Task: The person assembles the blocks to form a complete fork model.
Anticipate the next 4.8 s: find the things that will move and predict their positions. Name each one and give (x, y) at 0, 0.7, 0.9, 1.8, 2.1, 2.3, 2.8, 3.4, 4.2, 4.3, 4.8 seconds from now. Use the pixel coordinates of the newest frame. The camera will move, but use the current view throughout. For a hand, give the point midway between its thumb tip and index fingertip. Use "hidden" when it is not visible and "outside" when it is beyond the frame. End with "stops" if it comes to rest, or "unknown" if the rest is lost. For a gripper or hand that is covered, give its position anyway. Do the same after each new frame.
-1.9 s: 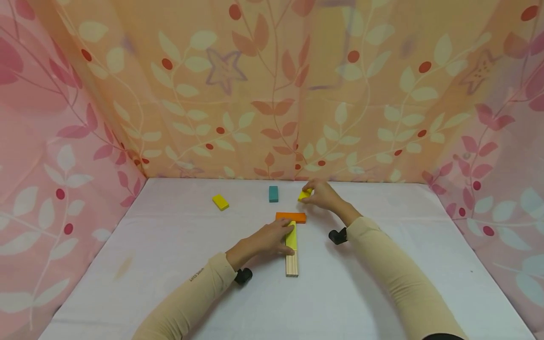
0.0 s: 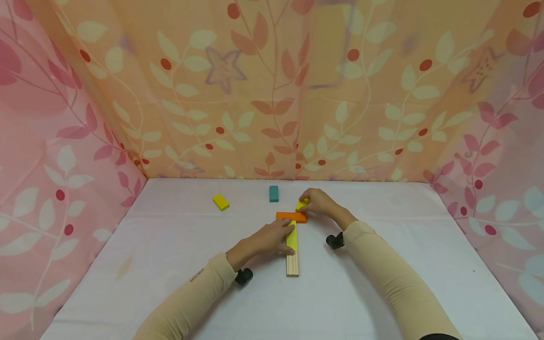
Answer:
right hand: (298, 207) (300, 206) (301, 206) (301, 207) (301, 207) (301, 207) (297, 200) (287, 196) (275, 193) (274, 194) (270, 195)

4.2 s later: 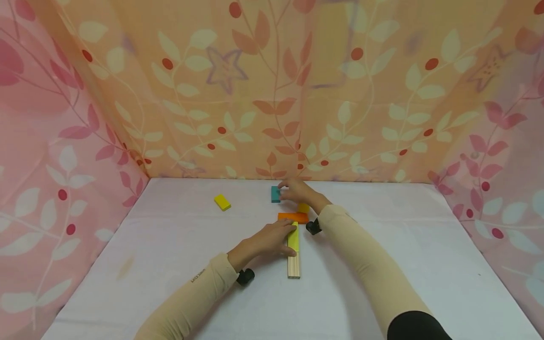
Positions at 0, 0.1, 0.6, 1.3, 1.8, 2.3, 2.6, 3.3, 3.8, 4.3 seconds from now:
small teal block: (275, 194) (275, 194) (275, 194) (276, 195) (279, 194) (282, 193) (282, 193) (288, 194) (291, 194) (293, 196)
right hand: (277, 194) (276, 194) (272, 195) (272, 196) (275, 195) (278, 194) (279, 193) (284, 194) (287, 195) (289, 196)

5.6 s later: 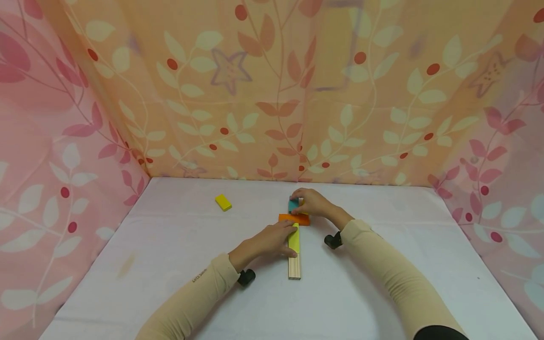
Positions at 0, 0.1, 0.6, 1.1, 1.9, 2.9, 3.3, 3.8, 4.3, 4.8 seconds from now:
right hand: (289, 207) (289, 208) (289, 209) (290, 209) (290, 209) (290, 209) (290, 208) (292, 208) (297, 209) (298, 219)

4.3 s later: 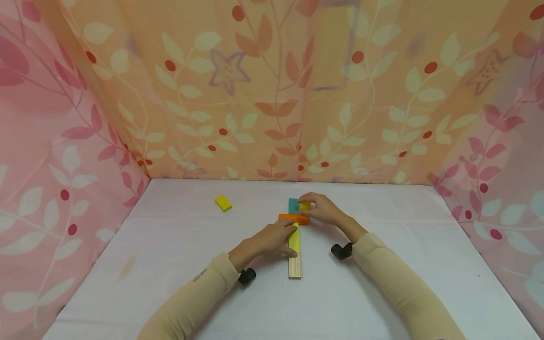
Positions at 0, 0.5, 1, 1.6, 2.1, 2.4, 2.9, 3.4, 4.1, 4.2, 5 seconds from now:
left hand: (297, 244) (297, 244) (291, 241) (271, 223) (246, 205) (234, 198) (225, 196) (226, 200) (223, 202) stops
right hand: (297, 209) (298, 219) (297, 230) (291, 242) (290, 245) stops

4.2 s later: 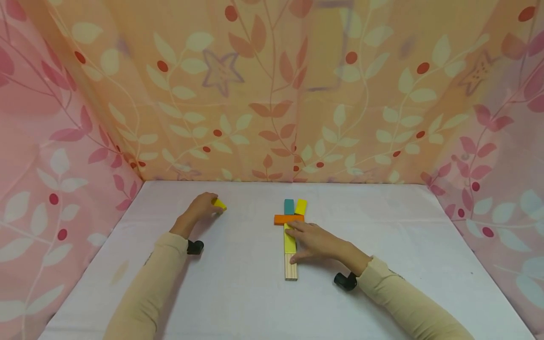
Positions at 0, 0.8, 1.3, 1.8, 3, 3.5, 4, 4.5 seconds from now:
small yellow block: (219, 205) (218, 205) (219, 205) (221, 203) (239, 198) (248, 198) (255, 197) (263, 197)
left hand: (218, 204) (216, 205) (218, 205) (219, 203) (238, 197) (247, 198) (254, 197) (262, 197)

